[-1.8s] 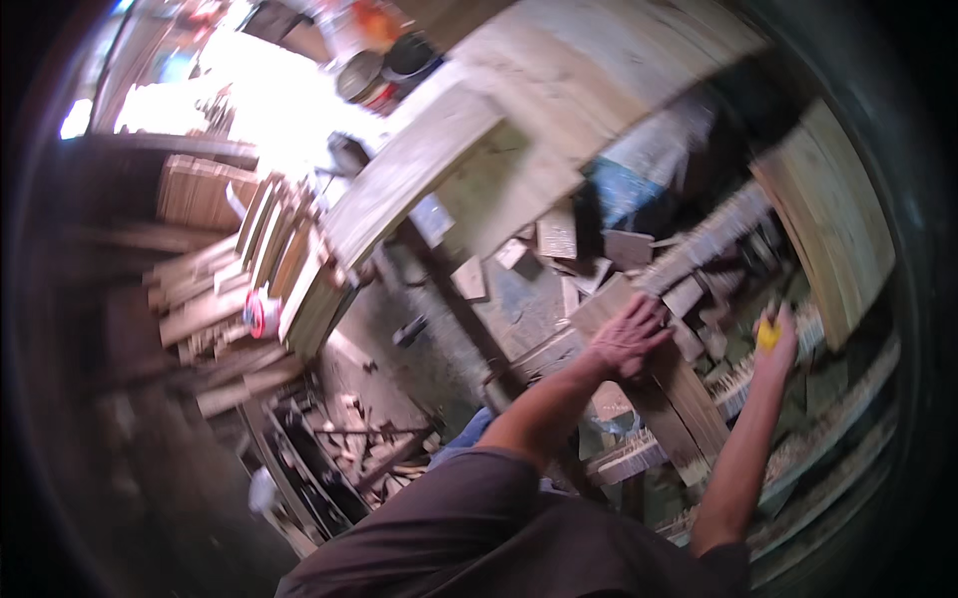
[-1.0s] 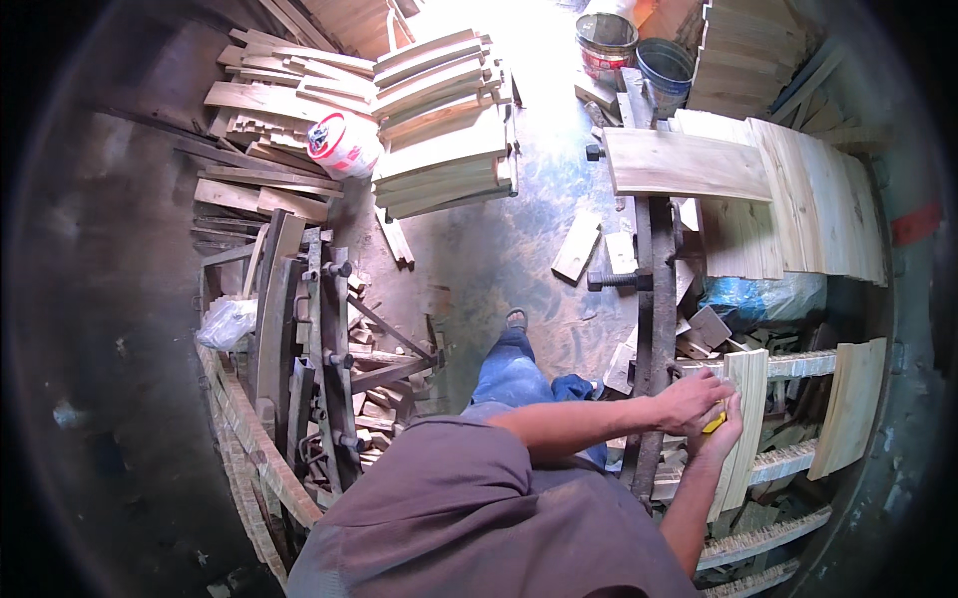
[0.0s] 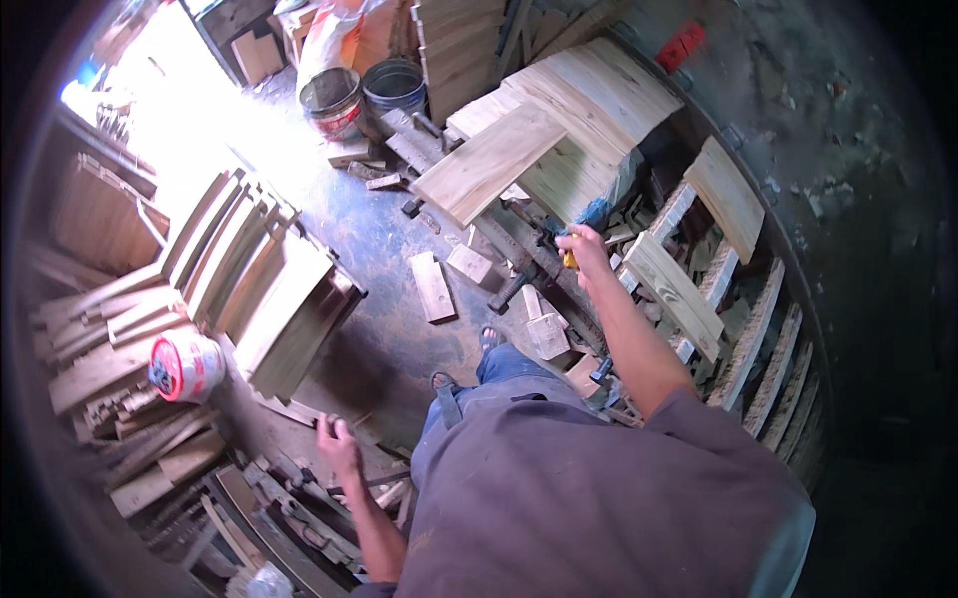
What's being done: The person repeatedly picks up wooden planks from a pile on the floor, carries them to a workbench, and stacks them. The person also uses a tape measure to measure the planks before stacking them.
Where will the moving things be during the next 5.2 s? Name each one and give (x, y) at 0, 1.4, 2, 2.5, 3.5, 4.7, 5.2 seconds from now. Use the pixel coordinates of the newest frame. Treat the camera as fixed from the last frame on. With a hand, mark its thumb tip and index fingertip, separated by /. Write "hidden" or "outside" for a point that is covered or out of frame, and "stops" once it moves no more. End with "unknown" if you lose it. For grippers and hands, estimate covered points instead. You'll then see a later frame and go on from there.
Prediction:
yellow tape measure: (570, 259) (556, 154) stops
pale narrow wooden plank: hidden hidden hidden (212, 254) (245, 241) (315, 260) (299, 265)
narrow wooden plank with dark knot: hidden hidden hidden hidden (218, 280) (224, 257) (233, 245)
left hand: (345, 422)/(336, 413) (425, 405)/(408, 395) (413, 416)/(395, 412) (294, 358)/(293, 357) (248, 279)/(236, 266) (232, 260)/(226, 251) (230, 264)/(229, 260)
right hand: (558, 240)/(565, 228) (519, 230)/(516, 217) (516, 224)/(514, 215) (558, 230)/(563, 216) (447, 234)/(457, 207) (330, 291)/(340, 288) (311, 300)/(319, 271)

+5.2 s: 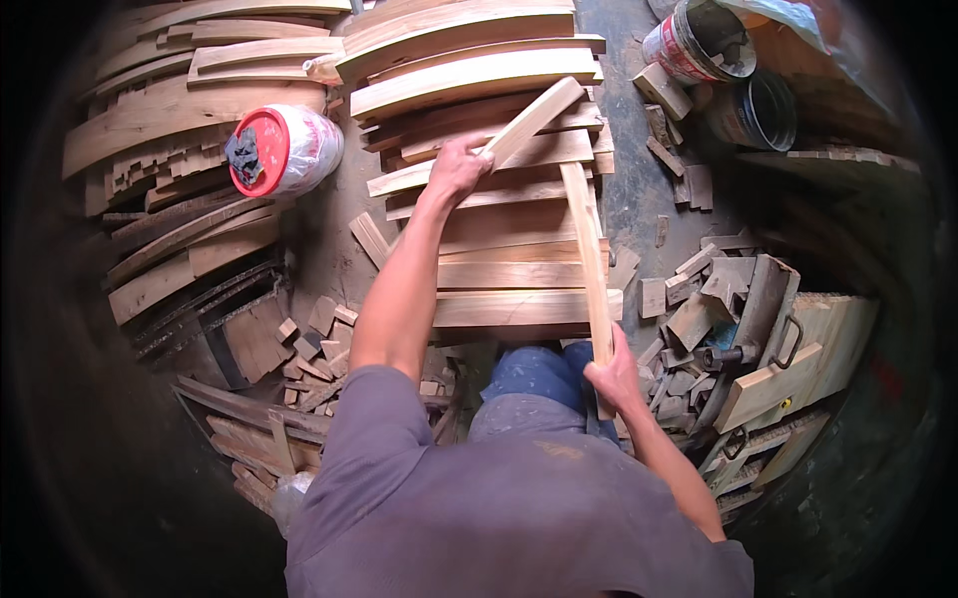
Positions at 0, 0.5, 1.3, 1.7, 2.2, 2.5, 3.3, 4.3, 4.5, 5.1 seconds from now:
pale narrow wooden plank: (588, 269) (722, 445) stops
narrow wooden plank with dark knot: (516, 135) (566, 288) (725, 459) (723, 478) (705, 493) (716, 493) (758, 461) (757, 457) (757, 457) (775, 460)
wide reddish wooden plank: (774, 457) (774, 457) (774, 457) (774, 457) (774, 457) (774, 457) (774, 457) (745, 465) (744, 457) (764, 455)
left hand: (491, 155)/(487, 136) (551, 253)/(589, 267) (740, 416)/(752, 435) (748, 450)/(751, 449) (720, 487)/(716, 483) (712, 486)/(716, 467) (718, 460)/(730, 448) stops
right hand: (588, 364)/(611, 321) (575, 398)/(568, 353) (676, 508)/(706, 503) (683, 528)/(686, 513) (682, 513)/(693, 512) (689, 518)/(697, 518) (754, 470)/(761, 469) (749, 464)/(747, 461) (745, 455)/(744, 454) (765, 452)/(764, 451)

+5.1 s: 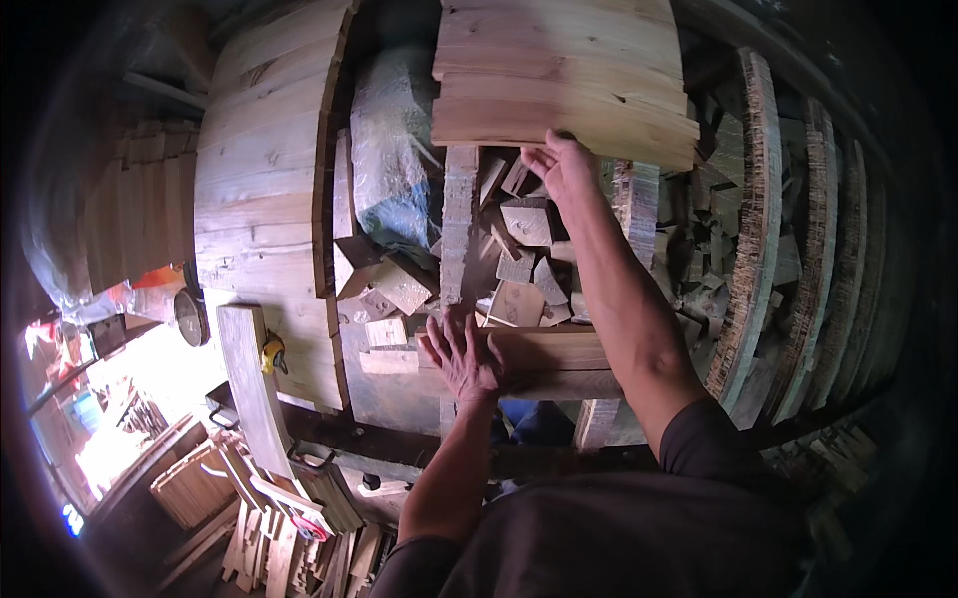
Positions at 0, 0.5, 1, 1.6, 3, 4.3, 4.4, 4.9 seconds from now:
wide reddish wooden plank: (563, 129) (558, 132) (554, 132) (555, 131) (556, 135) (555, 257) (557, 273) (547, 314)
right hand: (547, 136)/(548, 135) (654, 145)/(677, 128) (547, 158)/(549, 111) (540, 127)/(521, 92) (439, 152)/(421, 104) (532, 275)/(514, 225) (524, 301)/(518, 246) (556, 158)/(549, 162)

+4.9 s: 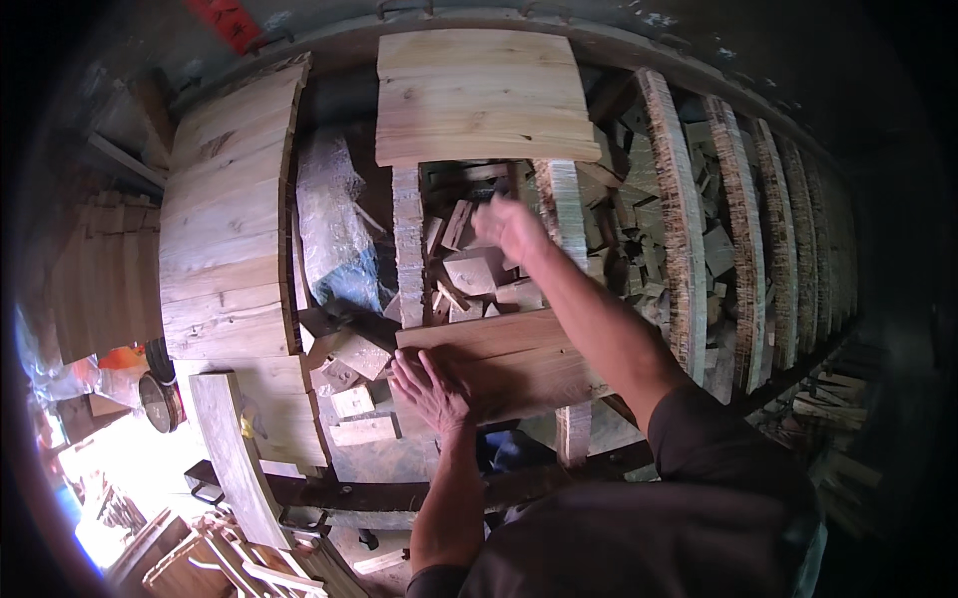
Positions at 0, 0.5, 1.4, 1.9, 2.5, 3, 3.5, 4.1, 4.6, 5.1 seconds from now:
narrow wooden plank with dark knot: (488, 148) (503, 180) (477, 132) (483, 124) (481, 122) (481, 122) (481, 122) (479, 123) (485, 129) (485, 129)
narrow tan wooden plank: (485, 127) (499, 157) (492, 208) (492, 208) (492, 195) (486, 145) stops
right hand: (490, 199)/(485, 205) (504, 166)/(508, 163) (480, 128)/(482, 128) (489, 121)/(493, 118) (464, 203)/(440, 187) (455, 154)/(422, 132) (434, 156)/(411, 133) (383, 175)/(368, 142) (466, 164)/(446, 139) (469, 300)/(459, 267)

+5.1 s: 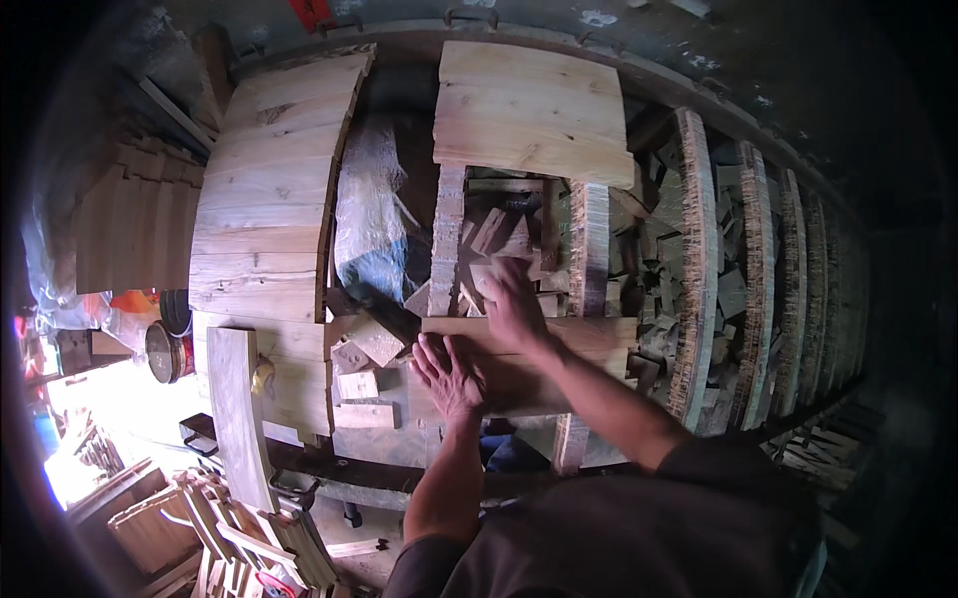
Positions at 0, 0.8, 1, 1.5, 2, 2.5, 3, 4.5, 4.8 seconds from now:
left hand: (473, 361)/(443, 336) (394, 519)/(378, 510) (421, 548)/(413, 540) (442, 579)/(435, 575) (489, 587)/(480, 580) (476, 586)/(466, 579) (410, 579)/(406, 573) (315, 563)/(327, 561) (300, 556)/(312, 554)
right hand: (495, 298)/(491, 266) (529, 420)/(536, 371) (533, 419)/(529, 377) (541, 402)/(532, 369) (562, 409)/(565, 396) (568, 433)/(574, 420) (386, 463)/(377, 453) (198, 501)/(197, 501) (196, 502)/(196, 504)

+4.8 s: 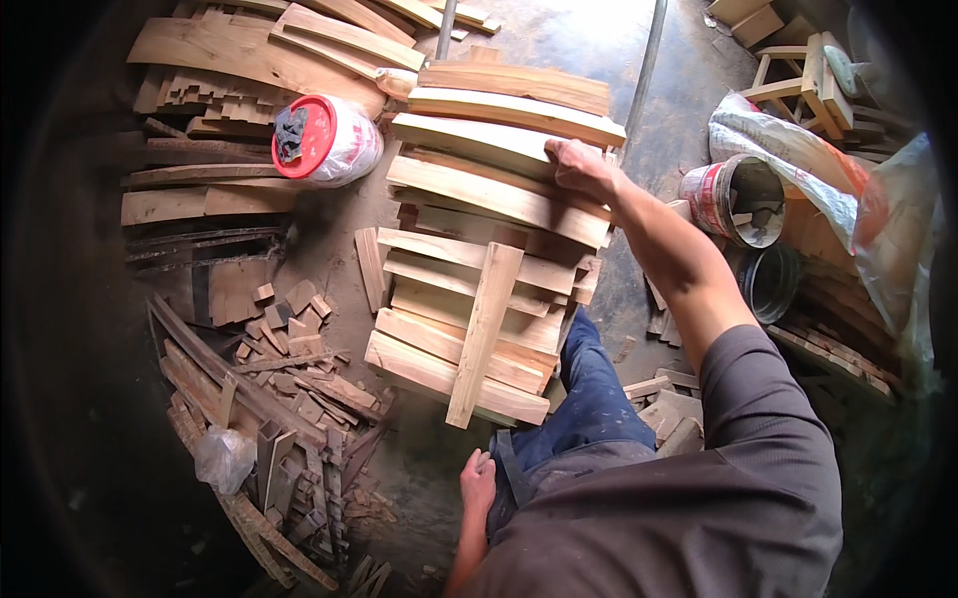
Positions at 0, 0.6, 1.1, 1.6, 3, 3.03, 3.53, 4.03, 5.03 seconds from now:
pale thick wooden plank: (501, 145) (471, 312) (489, 333) (463, 388) (418, 398) (415, 396) (412, 384) (465, 262) (530, 232)
pale long wooden plank: (500, 194) (500, 194) (462, 210) (458, 240) (421, 413) (418, 411) (418, 393) (473, 271) (563, 226)
left hand: (489, 462)/(478, 449) (487, 422)/(472, 410) (486, 332)/(481, 326) (466, 411)/(460, 395) (430, 439)/(429, 423) (429, 438)/(425, 421) (429, 426)/(417, 409) (463, 354)/(438, 330) (396, 310)/(376, 287)
right hand: (565, 168)/(559, 161) (526, 324)/(508, 304) (554, 240)/(541, 205) (551, 300)/(552, 274) (550, 348)/(554, 349) (550, 346)/(554, 347) (551, 346)/(559, 337) (529, 352)/(539, 333) (564, 361)/(564, 355)

